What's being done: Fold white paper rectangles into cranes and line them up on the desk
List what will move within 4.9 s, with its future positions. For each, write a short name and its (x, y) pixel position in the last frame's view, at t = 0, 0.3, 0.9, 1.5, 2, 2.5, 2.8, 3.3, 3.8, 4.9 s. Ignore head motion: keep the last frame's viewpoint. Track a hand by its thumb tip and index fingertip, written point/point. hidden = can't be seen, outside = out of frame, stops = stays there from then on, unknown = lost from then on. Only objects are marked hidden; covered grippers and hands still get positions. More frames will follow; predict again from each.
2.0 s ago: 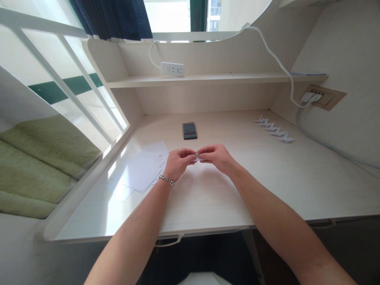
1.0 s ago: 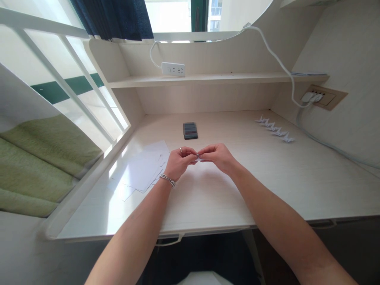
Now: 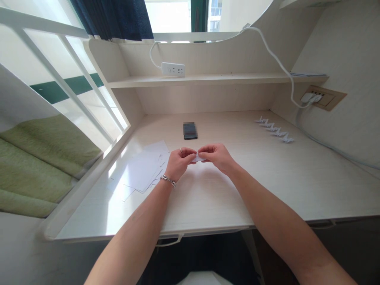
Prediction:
partly folded white paper crane: (198, 158) (198, 158) (199, 158) (197, 156) (198, 158) (198, 159) (199, 160) (197, 156) (198, 157) (198, 147)

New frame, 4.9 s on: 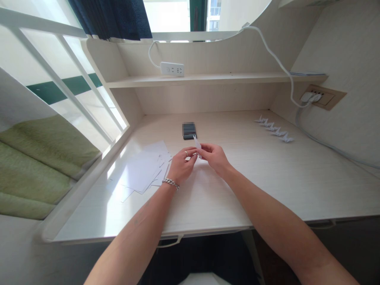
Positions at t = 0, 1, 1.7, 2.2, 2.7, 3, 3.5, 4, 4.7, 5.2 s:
partly folded white paper crane: (198, 147) (198, 156) (198, 158) (200, 157) (197, 157) (197, 156) (197, 156) (196, 155) (196, 157) (197, 159)
left hand: (198, 156)/(202, 152) (199, 155)/(196, 155) (198, 156)/(196, 155) (198, 157)/(196, 156) (196, 156)/(194, 152) (198, 156)/(194, 151) (196, 153)/(194, 150) (196, 154)/(191, 151) (196, 154)/(191, 152) (196, 158)/(196, 154)
right hand: (197, 149)/(195, 147) (198, 156)/(197, 155) (199, 157)/(198, 154) (199, 154)/(197, 154) (198, 155)/(196, 153) (198, 154)/(197, 152) (198, 153)/(198, 152) (198, 154)/(197, 149) (200, 154)/(198, 151) (200, 157)/(198, 154)

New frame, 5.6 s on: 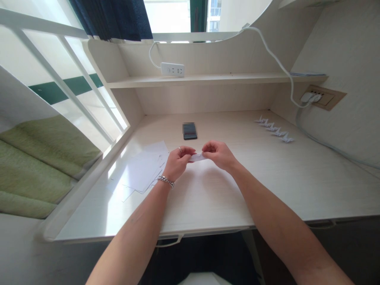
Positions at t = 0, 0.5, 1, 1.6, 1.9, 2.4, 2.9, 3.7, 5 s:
partly folded white paper crane: (197, 157) (197, 151) (195, 153) (196, 151) stops
right hand: (204, 154)/(203, 152) (201, 150)/(200, 154) (197, 152)/(196, 154) (197, 151)/(196, 151) (198, 150)/(197, 149) (198, 150)/(197, 150) (199, 150)/(198, 149) (199, 149)/(199, 150) (198, 152)/(195, 150)

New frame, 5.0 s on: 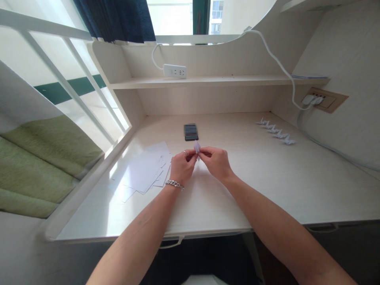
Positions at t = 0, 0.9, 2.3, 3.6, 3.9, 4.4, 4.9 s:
left hand: (198, 155)/(199, 153) (197, 155)/(198, 152) (203, 155)/(202, 160) (200, 153)/(200, 152) (200, 153)/(200, 151) (198, 152)/(196, 150) (196, 153)/(195, 152)
right hand: (200, 153)/(196, 152) (203, 146)/(204, 146) (203, 145)/(204, 145) (198, 151)/(201, 150) stops

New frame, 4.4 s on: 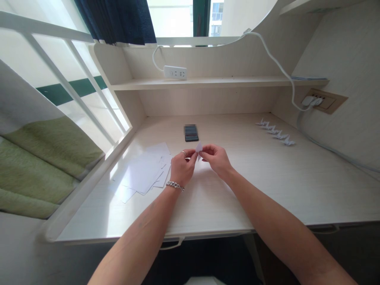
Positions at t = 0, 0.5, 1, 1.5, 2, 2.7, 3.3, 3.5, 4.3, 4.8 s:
partly folded white paper crane: (199, 150) (198, 153) (198, 152) (198, 155) (202, 159) (198, 155) (204, 150) stops
left hand: (198, 153)/(197, 151) (196, 154)/(196, 153) (198, 153)/(195, 154) (199, 154)/(197, 157) (202, 158)/(201, 161) (199, 154)/(196, 156) (202, 157)/(198, 156) (203, 157)/(198, 157) stops
right hand: (198, 152)/(200, 151) (198, 154)/(200, 152) (198, 153)/(201, 151) (197, 153)/(199, 154) (200, 149)/(203, 152) (195, 160)/(198, 156) (199, 155)/(204, 152) stops

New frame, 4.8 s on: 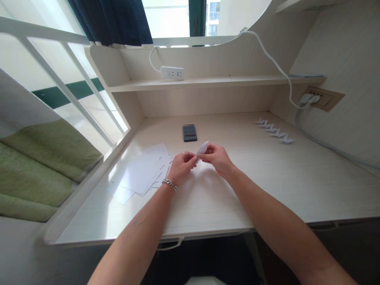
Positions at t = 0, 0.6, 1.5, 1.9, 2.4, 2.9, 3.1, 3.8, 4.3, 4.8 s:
partly folded white paper crane: (202, 150) (199, 155) (199, 156) (196, 156) (196, 154) (197, 155) stops
left hand: (199, 157)/(196, 160) (200, 159)/(195, 161) (201, 160)/(197, 161) (197, 154)/(195, 155) (197, 154)/(191, 152) (199, 158)/(194, 155) (198, 157)/(194, 155) (195, 156)/(195, 155) (198, 157)/(195, 154) (198, 158)/(192, 154)
right hand: (196, 155)/(201, 152) (198, 149)/(200, 152) (202, 142)/(201, 148) (195, 153)/(197, 157) (195, 154)/(200, 152) stops

